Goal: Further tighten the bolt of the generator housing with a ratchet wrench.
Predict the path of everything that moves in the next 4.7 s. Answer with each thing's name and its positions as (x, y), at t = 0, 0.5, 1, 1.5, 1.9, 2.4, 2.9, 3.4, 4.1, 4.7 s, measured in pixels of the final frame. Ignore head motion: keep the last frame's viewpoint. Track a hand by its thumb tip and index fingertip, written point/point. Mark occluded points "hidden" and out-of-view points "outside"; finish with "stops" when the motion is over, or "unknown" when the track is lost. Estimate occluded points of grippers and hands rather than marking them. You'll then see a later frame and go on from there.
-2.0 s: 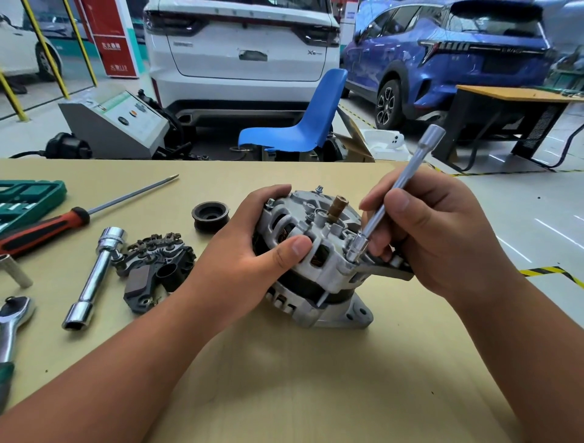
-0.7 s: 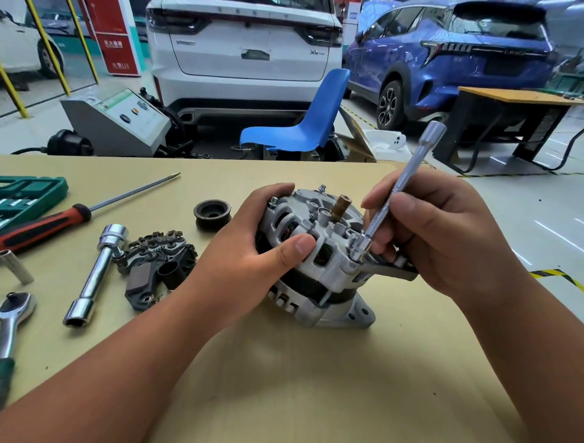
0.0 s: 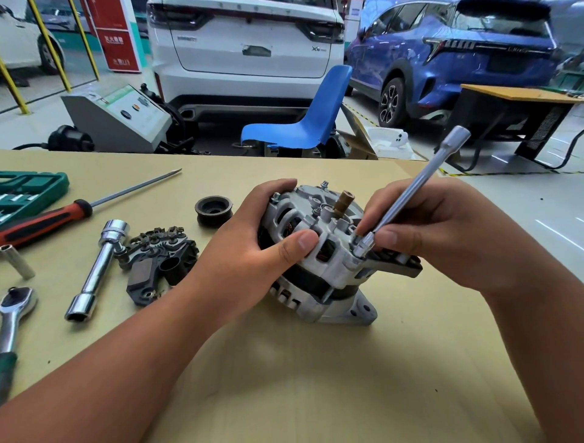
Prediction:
silver alternator (generator): (319, 252) (320, 252) (324, 250) (324, 250) (323, 250) (324, 250) (326, 247) (310, 253) (308, 271) (317, 262)
slim chrome extension bar with socket: (412, 189) (411, 188) (425, 159) (412, 178) (424, 185) (423, 184) (415, 180) (419, 173) (456, 222) (439, 210)
left hand: (315, 233)/(301, 177) (313, 231)/(301, 174) (311, 234)/(302, 185) (308, 234)/(300, 186) (308, 232)/(300, 185) (311, 232)/(298, 184) (312, 205)/(297, 187) (262, 218)/(279, 193) (254, 228)/(286, 204) (259, 219)/(293, 205)
right hand: (375, 226)/(358, 223) (375, 225)/(359, 224) (396, 173)/(396, 190) (385, 197)/(388, 209) (392, 204)/(394, 215) (392, 207)/(390, 212) (377, 192)/(383, 210) (384, 215)/(373, 216) (398, 268)/(385, 251) (387, 272)/(399, 247)

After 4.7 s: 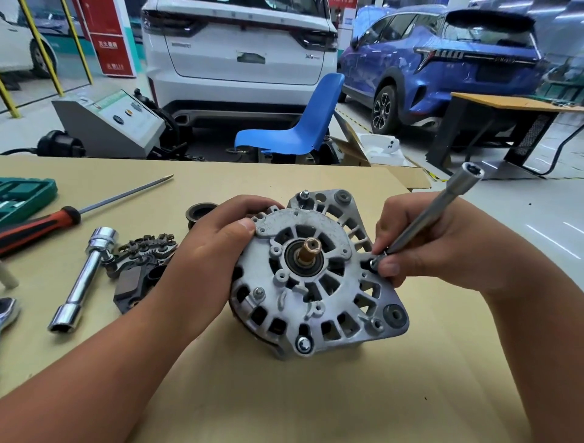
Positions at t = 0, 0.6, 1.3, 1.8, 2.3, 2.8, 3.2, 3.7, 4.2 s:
silver alternator (generator): (307, 270) (311, 267) (317, 263) stops
slim chrome extension bar with socket: (425, 219) (437, 217) (434, 204) (424, 200) (431, 204) (427, 202) (431, 205) (429, 203) (408, 191)
left hand: (249, 227)/(282, 213) (252, 225)/(283, 210) (271, 217)/(290, 201) (274, 213)/(289, 199) (275, 214)/(295, 198) stops
right hand: (376, 280)/(386, 256) (393, 256)/(375, 243) (390, 232)/(376, 231) (379, 237)/(378, 231) (387, 245)/(380, 235) (382, 242)/(378, 230) (379, 242)/(382, 230) (381, 231)/(381, 229) (384, 220)/(381, 221)

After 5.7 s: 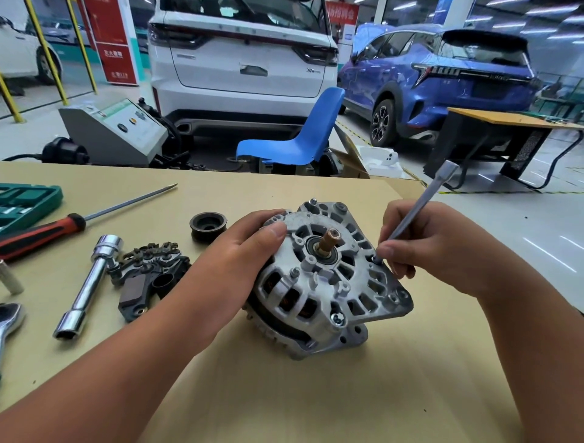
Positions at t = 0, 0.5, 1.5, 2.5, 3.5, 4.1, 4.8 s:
slim chrome extension bar with socket: (415, 210) (417, 212) (420, 216) (423, 219) (418, 212) (423, 217) (422, 218)

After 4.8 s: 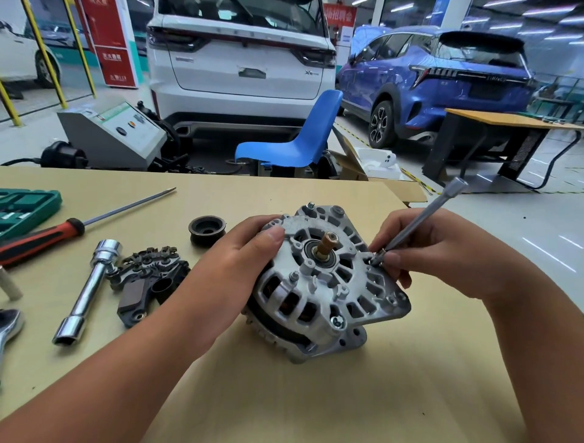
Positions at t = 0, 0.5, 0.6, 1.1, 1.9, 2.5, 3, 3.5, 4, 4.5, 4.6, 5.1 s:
silver alternator (generator): (317, 278) (316, 276) (317, 277) (317, 277) (318, 279) (319, 277) (315, 280) (314, 284) stops
slim chrome extension bar with socket: (418, 221) (416, 219) (417, 220) (416, 218) (409, 223) (355, 160) (352, 167) (346, 164) (339, 158) (337, 160) (340, 160) (343, 164)
left hand: (277, 229)/(297, 219) (277, 228)/(297, 222) (278, 229)/(298, 221) (278, 229)/(298, 223) (280, 241)/(294, 222) (280, 238)/(294, 220) (278, 238)/(296, 222) (275, 246)/(291, 228) (275, 257)/(287, 234) (273, 261)/(294, 223) (274, 260)/(296, 217) (274, 256)/(295, 216)
right hand: (382, 259)/(374, 253) (368, 255)/(378, 252) (370, 257)/(373, 254) (371, 255)/(375, 253) (357, 224)/(345, 205) (320, 175)/(314, 191) (315, 185)/(307, 185) (317, 190)/(306, 190) (310, 188)/(306, 186) (306, 185)/(311, 192) (307, 187)/(306, 182) (309, 182)/(314, 195)

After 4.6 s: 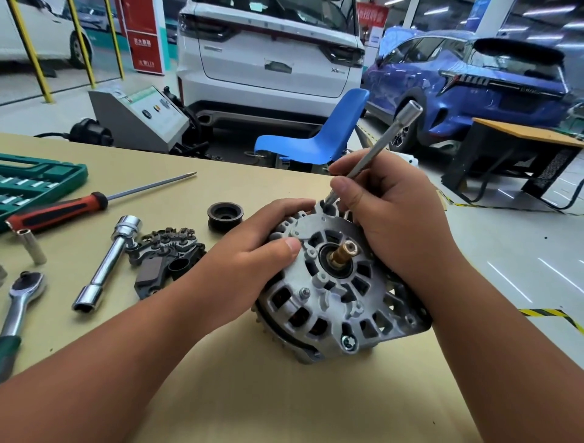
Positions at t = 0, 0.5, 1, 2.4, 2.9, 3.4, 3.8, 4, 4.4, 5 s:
right hand: (334, 179)/(334, 174) (338, 174)/(341, 187) (352, 180)/(335, 174) (352, 174)/(351, 175) (350, 173)/(344, 175) (349, 174)/(343, 175) (357, 177)/(342, 172) (350, 171)/(343, 175) (360, 175)/(344, 171) (360, 170)/(340, 165)

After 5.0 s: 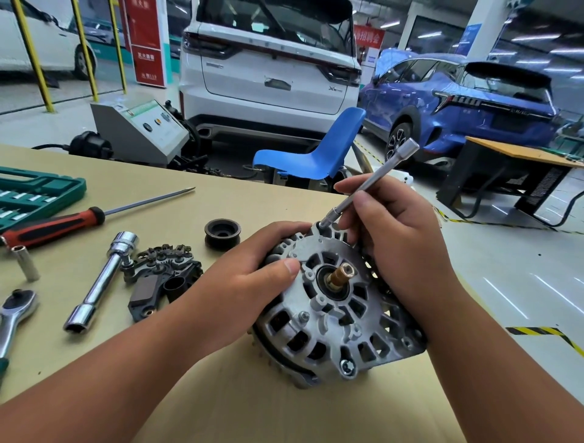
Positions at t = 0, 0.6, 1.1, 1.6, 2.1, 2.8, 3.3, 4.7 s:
right hand: (356, 195)/(337, 190) (361, 195)/(341, 194) (358, 194)/(341, 189) (345, 194)/(348, 203) (351, 197)/(335, 195) (352, 199)/(337, 194) (354, 198)/(342, 198) (343, 202)/(339, 201)

